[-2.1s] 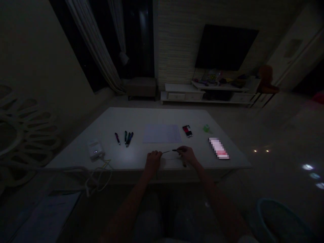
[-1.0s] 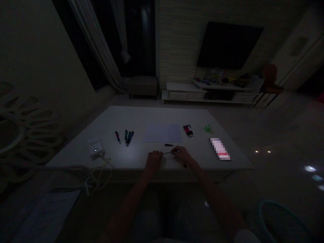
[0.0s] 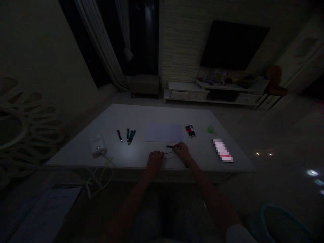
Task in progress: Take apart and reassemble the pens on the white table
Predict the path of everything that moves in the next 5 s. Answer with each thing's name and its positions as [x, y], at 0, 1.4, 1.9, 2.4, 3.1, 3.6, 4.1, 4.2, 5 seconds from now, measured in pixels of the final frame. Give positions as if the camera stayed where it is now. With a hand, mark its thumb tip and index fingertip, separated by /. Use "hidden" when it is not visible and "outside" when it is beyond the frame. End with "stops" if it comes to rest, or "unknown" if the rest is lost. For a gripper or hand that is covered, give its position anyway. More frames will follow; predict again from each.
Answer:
thin pen refill: [169, 153] [170, 149] [170, 149] [170, 149] [171, 148] [168, 148] [165, 148] stops

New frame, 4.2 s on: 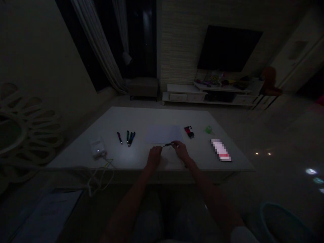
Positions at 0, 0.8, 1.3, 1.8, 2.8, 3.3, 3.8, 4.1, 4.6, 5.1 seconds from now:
right hand: [172, 147]/[170, 144] [169, 144]/[168, 146] [167, 146]/[166, 146] [170, 145]/[169, 142] [168, 148]/[166, 147] [164, 151]/[166, 150] [167, 146]/[169, 151] [167, 146]/[169, 152] [169, 146]/[171, 153] [169, 147]/[171, 154]

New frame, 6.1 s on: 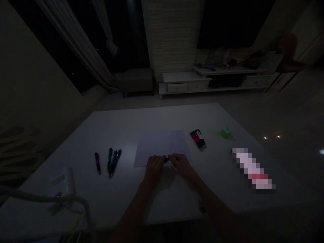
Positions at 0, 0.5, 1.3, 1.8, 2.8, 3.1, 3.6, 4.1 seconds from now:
black pen front section: [169, 159] [171, 153] [175, 149] [189, 151] [186, 152] [172, 137] [175, 140] [176, 140]
pen barrel with black clip: [164, 161] [165, 157] [169, 161] [199, 141] [197, 141] [183, 134] [183, 138] [185, 137]
right hand: [169, 156]/[173, 163] [173, 151]/[176, 157] [173, 158]/[170, 153] [202, 140]/[195, 148] [192, 136]/[189, 146] [171, 134]/[170, 137] [172, 138]/[172, 141] [174, 136]/[173, 136]

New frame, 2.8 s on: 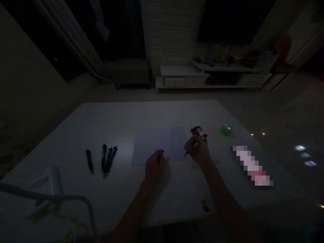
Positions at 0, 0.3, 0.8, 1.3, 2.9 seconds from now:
black pen front section: [190, 150] [174, 133] [175, 137] [177, 137] hidden
pen barrel with black clip: [201, 138] [185, 131] [184, 134] [187, 133] [223, 161]
right hand: [196, 133]/[192, 143] [172, 130]/[171, 134] [173, 135]/[172, 138] [175, 133]/[174, 132] [216, 159]/[213, 156]

